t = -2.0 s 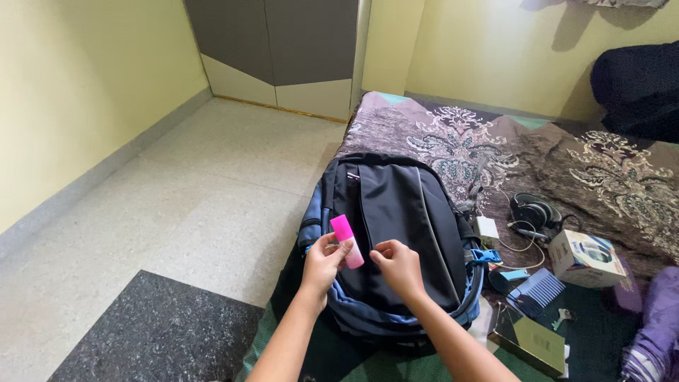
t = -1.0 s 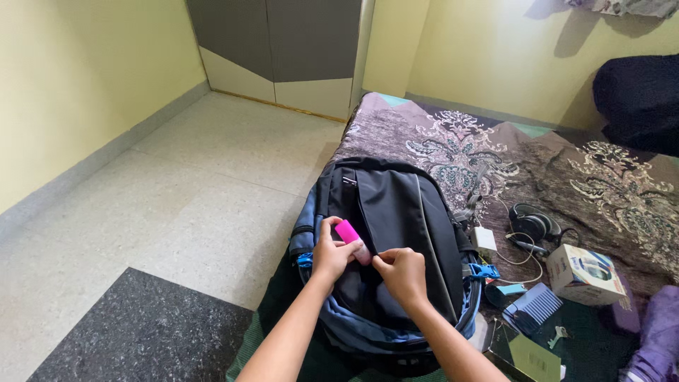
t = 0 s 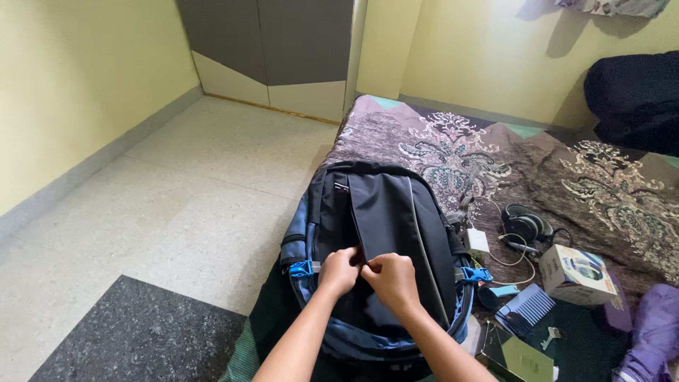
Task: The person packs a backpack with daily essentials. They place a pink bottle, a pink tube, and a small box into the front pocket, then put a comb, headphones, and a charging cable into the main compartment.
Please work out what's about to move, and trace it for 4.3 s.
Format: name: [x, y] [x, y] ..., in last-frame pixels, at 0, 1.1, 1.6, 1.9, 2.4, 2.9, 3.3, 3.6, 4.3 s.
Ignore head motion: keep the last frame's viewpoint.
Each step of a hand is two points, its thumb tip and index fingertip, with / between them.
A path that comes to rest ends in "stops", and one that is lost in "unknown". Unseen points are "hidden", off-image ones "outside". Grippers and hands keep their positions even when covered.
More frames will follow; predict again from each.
left hand: [361, 263]/[360, 248] [359, 272]/[361, 264] [352, 276]/[347, 255] [378, 291]/[373, 261] [430, 324]/[426, 289] [470, 354]/[472, 320] [500, 376]/[503, 341] outside/[509, 350] [506, 377]/[506, 343]
right hand: [365, 267]/[368, 263] [361, 270]/[371, 267] [372, 296]/[388, 269] [389, 317]/[411, 280] [436, 337]/[460, 303] [471, 360]/[494, 329] [499, 375]/[524, 348] outside/[541, 356] outside/[559, 373]

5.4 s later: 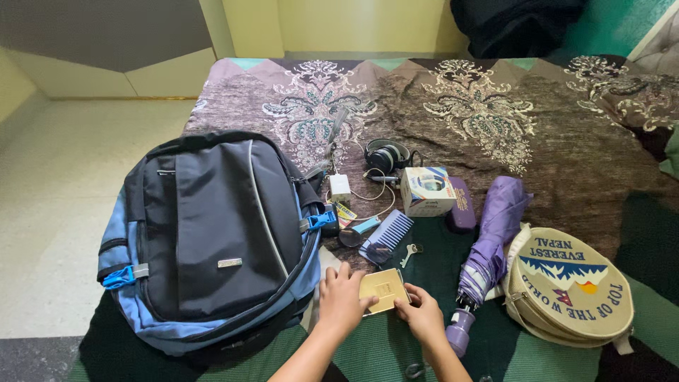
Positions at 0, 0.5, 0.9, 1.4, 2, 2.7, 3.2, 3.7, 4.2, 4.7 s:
gold and black box: [379, 292] [380, 301] [381, 304] [383, 307] [380, 320] [337, 307] [269, 285] [185, 263] [119, 255] [99, 261]
black and blue backpack: [214, 240] [214, 240] [214, 240] [214, 240] [214, 240] [214, 240] [214, 240] [214, 240] [214, 240] [202, 233]
left hand: [375, 302]/[362, 275] [376, 308]/[357, 295] [377, 312]/[356, 301] [375, 318]/[362, 306] [372, 330]/[355, 307] [328, 317]/[313, 285] [267, 319]/[250, 271] [190, 289]/[181, 248] [134, 276]/[123, 248] [112, 279]/[103, 260]
right hand: [397, 300]/[403, 286] [397, 302]/[417, 284] [394, 305]/[414, 291] [388, 315]/[395, 300] [390, 313]/[407, 297] [354, 321]/[360, 298] [291, 298]/[297, 276] [218, 273]/[230, 257] [205, 244]/[217, 240] [187, 252]/[205, 242]

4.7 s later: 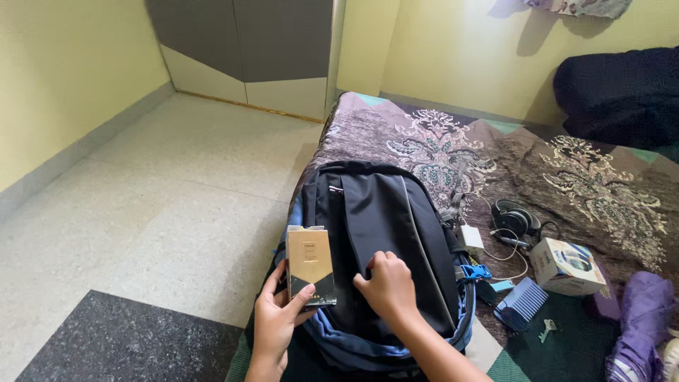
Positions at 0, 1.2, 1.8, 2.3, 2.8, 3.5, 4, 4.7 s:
gold and black box: [311, 266] [346, 236] [352, 240] [356, 237] [356, 239] hidden hidden hidden
left hand: [312, 286]/[289, 263] [350, 245]/[328, 231] [366, 265]/[339, 237] [370, 268]/[355, 239] [370, 269]/[355, 247] [359, 273]/[346, 239] [355, 272]/[336, 240] [348, 279]/[335, 252]
right hand: [358, 275]/[374, 269] [385, 254]/[394, 259] [386, 254]/[394, 257] [384, 258]/[394, 259] [383, 261]/[391, 260] [381, 266]/[393, 264] [375, 268]/[390, 265] [368, 275]/[379, 264]

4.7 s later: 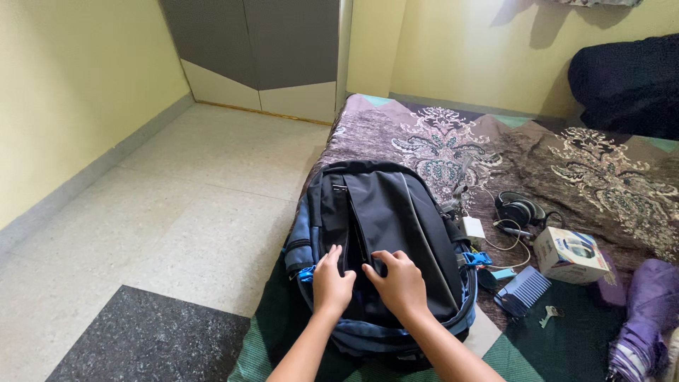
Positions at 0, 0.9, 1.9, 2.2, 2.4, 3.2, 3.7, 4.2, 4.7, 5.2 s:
left hand: [349, 271]/[337, 246] [327, 198]/[326, 179] [316, 200]/[340, 185] [315, 202]/[338, 187] [317, 201]/[338, 187] [319, 227]/[345, 208] [321, 265]/[345, 234] [320, 260]/[345, 237] [321, 261]/[347, 237] [330, 278]/[338, 252]
right hand: [365, 266]/[377, 256] [365, 201]/[363, 188] [344, 197]/[343, 198] [345, 203]/[343, 204] [345, 212]/[343, 213] [351, 241]/[354, 241] [352, 250]/[352, 249] [354, 281]/[359, 279] [358, 292]/[362, 290] [358, 284]/[364, 277]

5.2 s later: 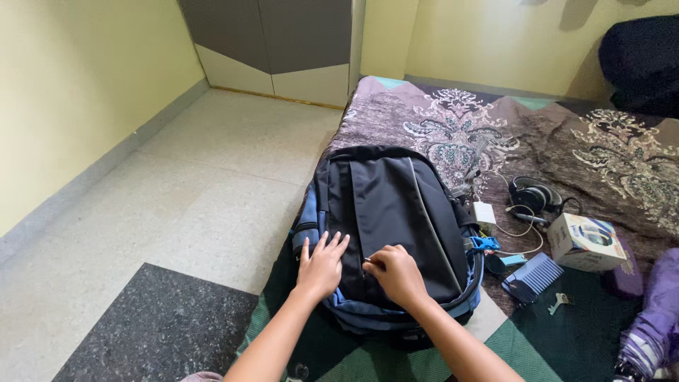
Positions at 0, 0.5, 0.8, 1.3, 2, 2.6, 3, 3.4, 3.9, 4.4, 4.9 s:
left hand: [338, 261]/[346, 236] [361, 285]/[344, 252] [365, 297]/[344, 256] [363, 303]/[344, 262] [362, 310]/[354, 264] [413, 320]/[430, 269] [417, 315]/[431, 270] [420, 299]/[420, 275] [421, 290]/[418, 268] [413, 285]/[414, 262] [402, 288]/[405, 264]
right hand: [364, 267]/[371, 261] [390, 268]/[396, 258] [443, 270]/[450, 257] [462, 291]/[475, 278] [457, 296]/[465, 283] [457, 303]/[467, 281] [456, 306]/[467, 282] [465, 283]/[469, 270] [471, 251]/[473, 244] [464, 234]/[450, 218] [448, 210]/[449, 194]

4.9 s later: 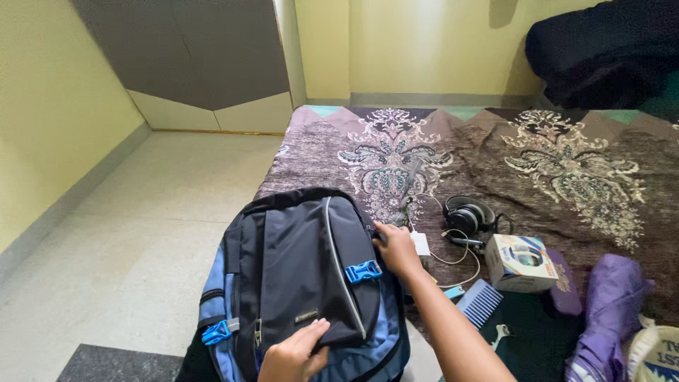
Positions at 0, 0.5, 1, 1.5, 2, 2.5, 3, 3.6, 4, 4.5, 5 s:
black and blue backpack: [303, 289] [304, 292] [298, 306] [298, 314] [293, 319] [291, 320] [294, 316] [290, 316] [295, 319] [295, 310] [291, 315]
left hand: [324, 351]/[323, 323] [326, 354]/[326, 326] [325, 358]/[325, 332] [327, 361]/[326, 337] [328, 373]/[322, 347] [370, 374]/[336, 340] [369, 368]/[350, 335] [363, 345]/[348, 326] [372, 347]/[347, 332] outside outside
right hand: [376, 243]/[376, 224] [382, 241]/[384, 241] [393, 280]/[394, 280] [405, 324]/[401, 325] [380, 368]/[386, 371] outside outside outside outside outside outside

